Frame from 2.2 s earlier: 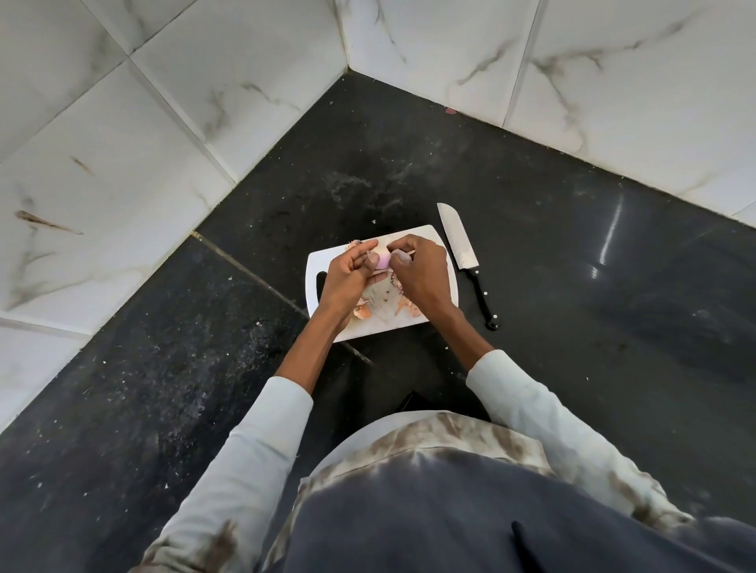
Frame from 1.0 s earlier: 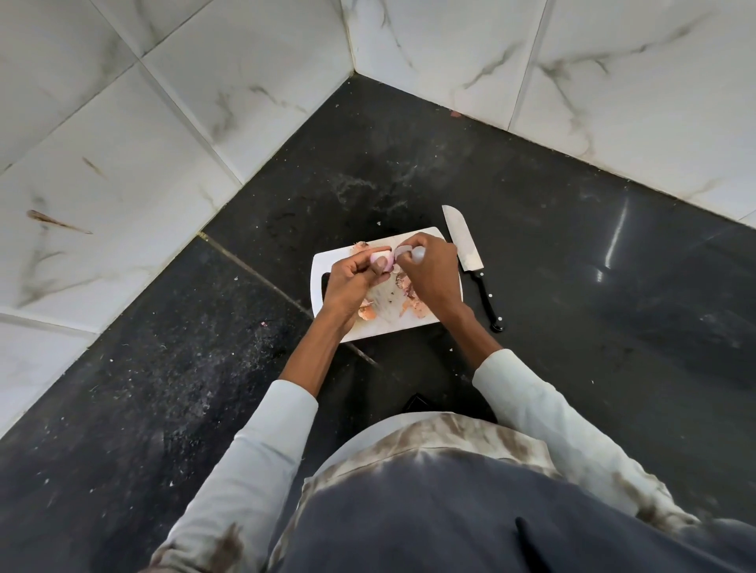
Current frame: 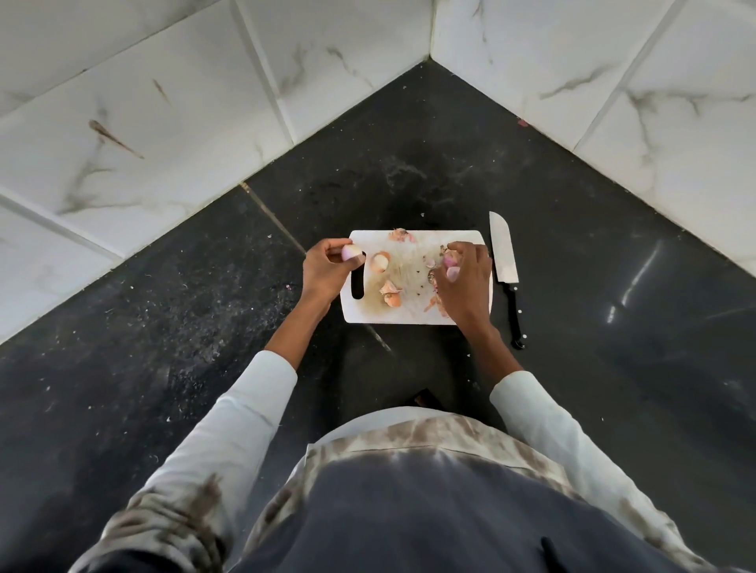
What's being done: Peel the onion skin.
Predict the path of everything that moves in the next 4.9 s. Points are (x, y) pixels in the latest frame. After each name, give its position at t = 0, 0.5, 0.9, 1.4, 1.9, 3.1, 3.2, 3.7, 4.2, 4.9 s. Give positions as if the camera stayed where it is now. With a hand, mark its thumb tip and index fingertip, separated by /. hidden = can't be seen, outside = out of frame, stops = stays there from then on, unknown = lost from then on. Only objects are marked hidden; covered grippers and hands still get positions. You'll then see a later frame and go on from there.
larger pink onion: (351, 252) (349, 255) (355, 253) (379, 254) hidden hidden hidden hidden hidden hidden
smaller pale onion: (379, 262) (379, 262) (394, 257) (427, 253) (440, 259) (415, 245) stops
left hand: (361, 258)/(348, 243) (361, 267)/(350, 246) (366, 265)/(357, 244) (383, 266)/(380, 239) (436, 274)/(432, 248) (411, 231)/(419, 245) (411, 228)/(418, 244) (417, 246)/(412, 236) (418, 251)/(406, 241) (418, 254)/(408, 243)
right hand: (437, 267)/(450, 249) (379, 267)/(379, 243) (389, 265)/(392, 250) (428, 256)/(429, 246) (449, 257)/(439, 256) (414, 260)/(424, 240) (411, 258)/(422, 239) (427, 248)/(428, 234) stops

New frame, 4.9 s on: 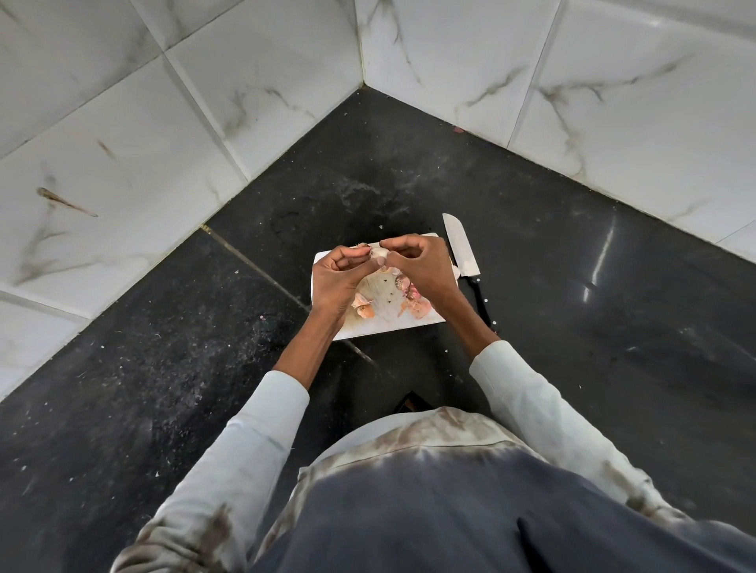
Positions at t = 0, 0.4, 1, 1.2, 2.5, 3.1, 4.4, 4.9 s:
left hand: (379, 263)/(368, 254) (377, 254)/(370, 249) (379, 256)/(373, 252) (380, 258)/(374, 254) (378, 252)/(377, 251) (366, 249)/(373, 251) (371, 245)/(371, 249) (359, 243)/(369, 250)
right hand: (385, 253)/(384, 245) (398, 246)/(391, 240) (391, 252)/(389, 245) (391, 254)/(390, 250) (393, 247)/(394, 249) (399, 248)/(401, 242) (383, 248)/(389, 247) (392, 254)/(397, 246)

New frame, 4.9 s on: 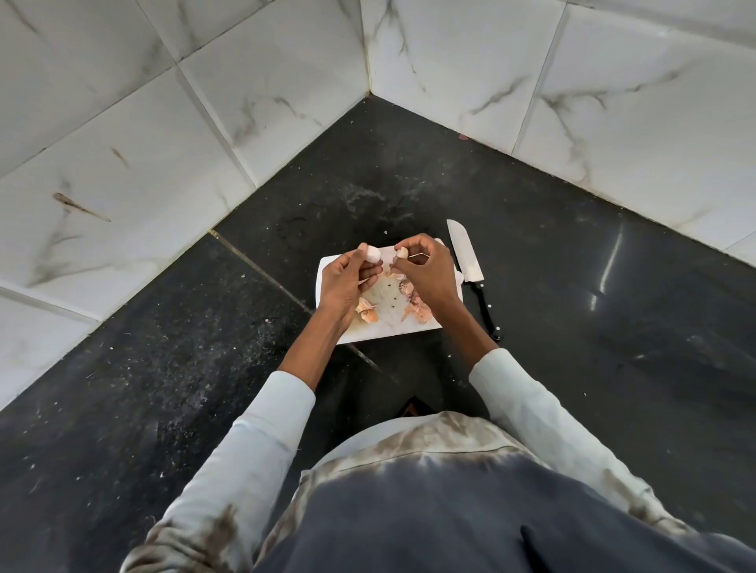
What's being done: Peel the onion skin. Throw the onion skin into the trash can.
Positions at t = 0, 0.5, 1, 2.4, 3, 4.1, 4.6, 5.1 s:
smaller pale onion: (372, 254) (327, 265) (333, 263) hidden (336, 272) stops
bunch of onion skins: (413, 301) (413, 301) (413, 301) (413, 301) (401, 291) (409, 285) (408, 281) (403, 275)
left hand: (363, 248)/(373, 254) (328, 263)/(323, 258) (335, 265)/(334, 251) (338, 258)/(343, 273) (368, 295)/(369, 289) (394, 286)/(385, 268) (388, 278)/(391, 263) (389, 275)/(394, 270)
right hand: (396, 259)/(400, 251) (415, 271)/(413, 261) (397, 291)/(393, 289) (425, 272)/(428, 261) (400, 303)/(416, 262) (413, 307)/(427, 261) (413, 304)/(422, 268) (406, 301)/(411, 269)

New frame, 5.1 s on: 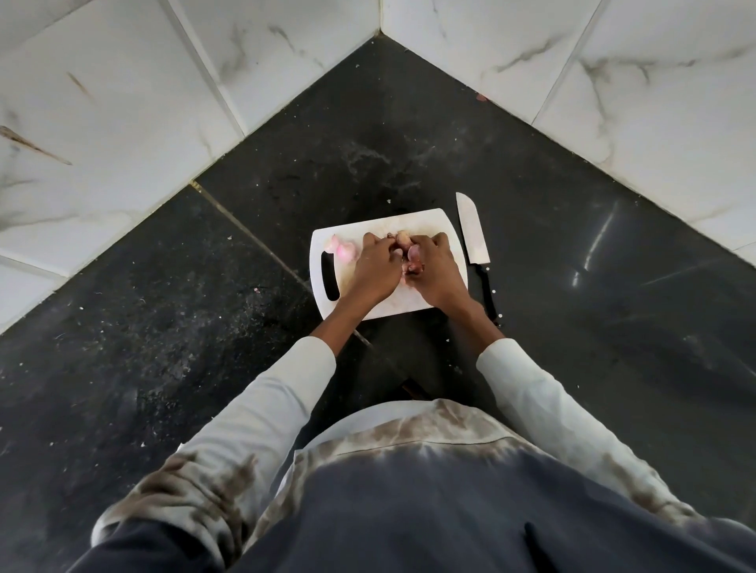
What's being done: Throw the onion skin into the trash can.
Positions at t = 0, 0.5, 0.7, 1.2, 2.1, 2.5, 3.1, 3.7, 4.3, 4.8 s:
bunch of onion skins: (408, 254) (414, 249) (421, 257) (423, 361) (408, 445) (406, 434) (403, 443) stops
left hand: (392, 251)/(397, 245) (390, 251)/(405, 242) (393, 265)/(408, 253) (396, 376)/(413, 370) (392, 467)/(401, 456) (394, 456)/(399, 450) (394, 471)/(395, 461) (429, 449)/(438, 439) (371, 331)/(373, 307) (368, 285)/(368, 257)
right hand: (407, 280)/(415, 245) (409, 270)/(418, 251) (415, 284)/(424, 264) (408, 397)/(416, 377) (410, 477)/(412, 459) (408, 466)/(412, 449) (424, 474)/(417, 451) (445, 449)/(438, 428) (428, 317)/(424, 291) (408, 252)/(401, 226)

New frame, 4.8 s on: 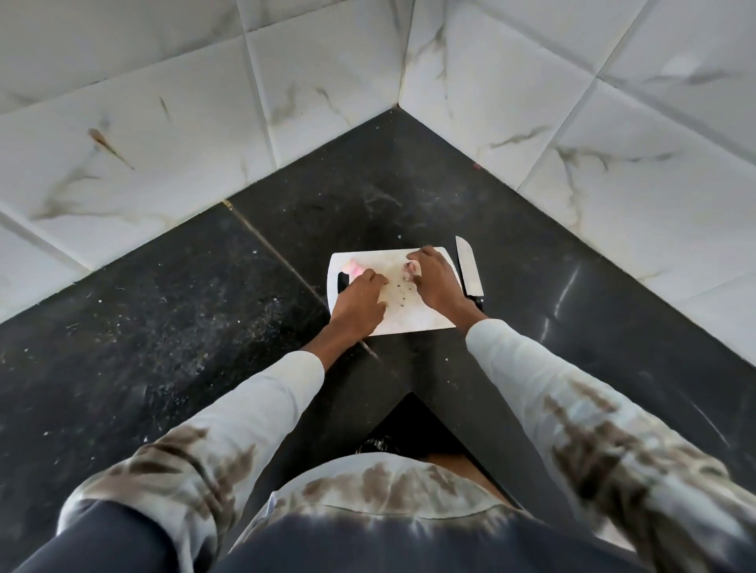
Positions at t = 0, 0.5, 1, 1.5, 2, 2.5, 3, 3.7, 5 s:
left hand: (383, 302)/(384, 279) (387, 308)/(384, 288) (395, 309)/(394, 292) (420, 393)/(427, 388) (389, 512)/(397, 497) (380, 504)/(382, 489) (382, 508)/(383, 497) (428, 469)/(436, 453) (335, 281)/(337, 257)
right hand: (420, 277)/(415, 255) (415, 270)/(406, 267) (429, 294)/(426, 290) (429, 408)/(424, 407) (404, 511)/(402, 506) (382, 493)/(384, 494) (396, 502)/(395, 496) (473, 453)/(462, 443) (361, 285)/(366, 264)

